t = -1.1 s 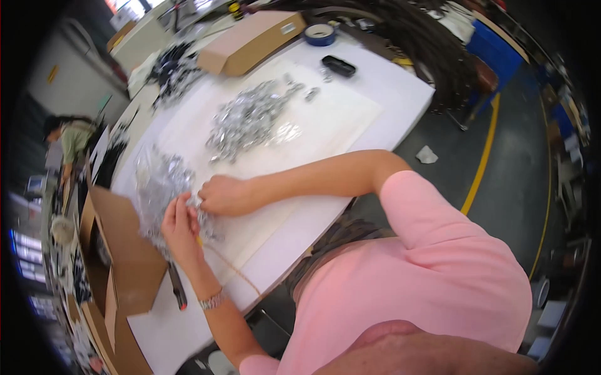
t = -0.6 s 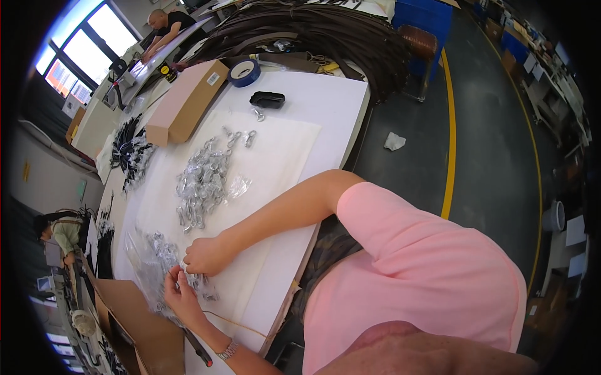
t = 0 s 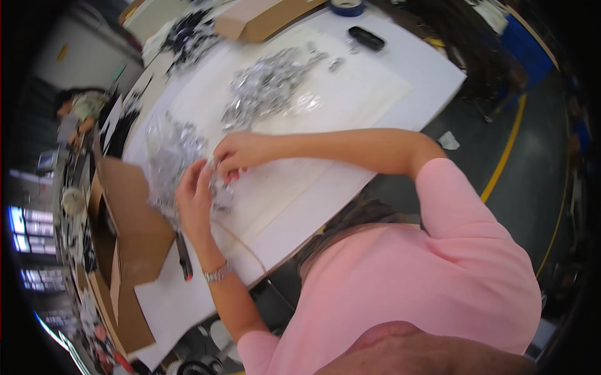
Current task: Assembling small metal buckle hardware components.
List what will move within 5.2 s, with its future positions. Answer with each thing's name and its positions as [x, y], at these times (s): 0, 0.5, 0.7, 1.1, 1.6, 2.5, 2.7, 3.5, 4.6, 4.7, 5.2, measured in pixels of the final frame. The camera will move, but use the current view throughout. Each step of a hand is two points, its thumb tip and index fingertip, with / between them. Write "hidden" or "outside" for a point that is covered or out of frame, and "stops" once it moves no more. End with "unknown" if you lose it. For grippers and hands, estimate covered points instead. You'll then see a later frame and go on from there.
metal snap hook in clear wrapper: [214, 167] [221, 161] [227, 164] [226, 154] [227, 153] [220, 165] [224, 165] [226, 155] [220, 160] stops
yellow thread snips with cord: hidden [213, 201] [213, 207] [216, 208] [216, 207] [227, 205] [230, 206] [230, 205] [223, 207] stops
left hand: [206, 168]/[209, 164] [209, 169]/[219, 175] [205, 165]/[214, 168] [209, 171]/[215, 166] [216, 175]/[217, 172] [227, 170]/[228, 165] [232, 172]/[233, 163] [229, 169]/[237, 166] [219, 164]/[224, 165] [220, 167]/[224, 167] [208, 167]/[208, 158]
right hand: [223, 172]/[228, 177] [221, 158]/[226, 160] [222, 158]/[227, 157] [219, 145]/[225, 148] [219, 144]/[221, 146] [221, 154]/[219, 151] [221, 147]/[219, 151] [219, 135]/[216, 148] [222, 140]/[216, 148] stops

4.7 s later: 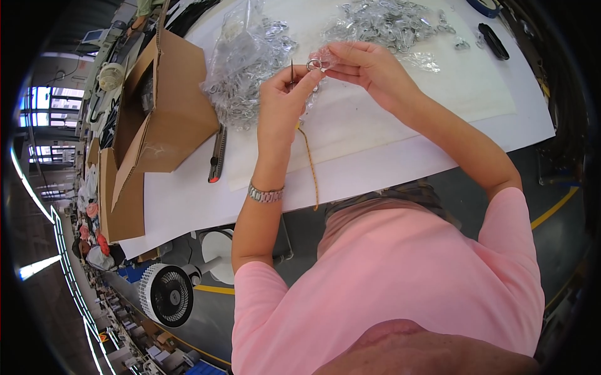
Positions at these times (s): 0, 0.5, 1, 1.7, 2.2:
metal snap hook in clear wrapper: [319, 63] [319, 61] [323, 61] [311, 81] [309, 71]
left hand: [316, 72]/[319, 74] [305, 65]/[308, 57] [301, 65]/[310, 58] [311, 72]/[315, 71] [304, 71]/[318, 61]
right hand: [337, 43]/[324, 50] [335, 46]/[322, 52] [325, 47]/[314, 61] [320, 88]/[323, 88] [321, 70]/[329, 85]

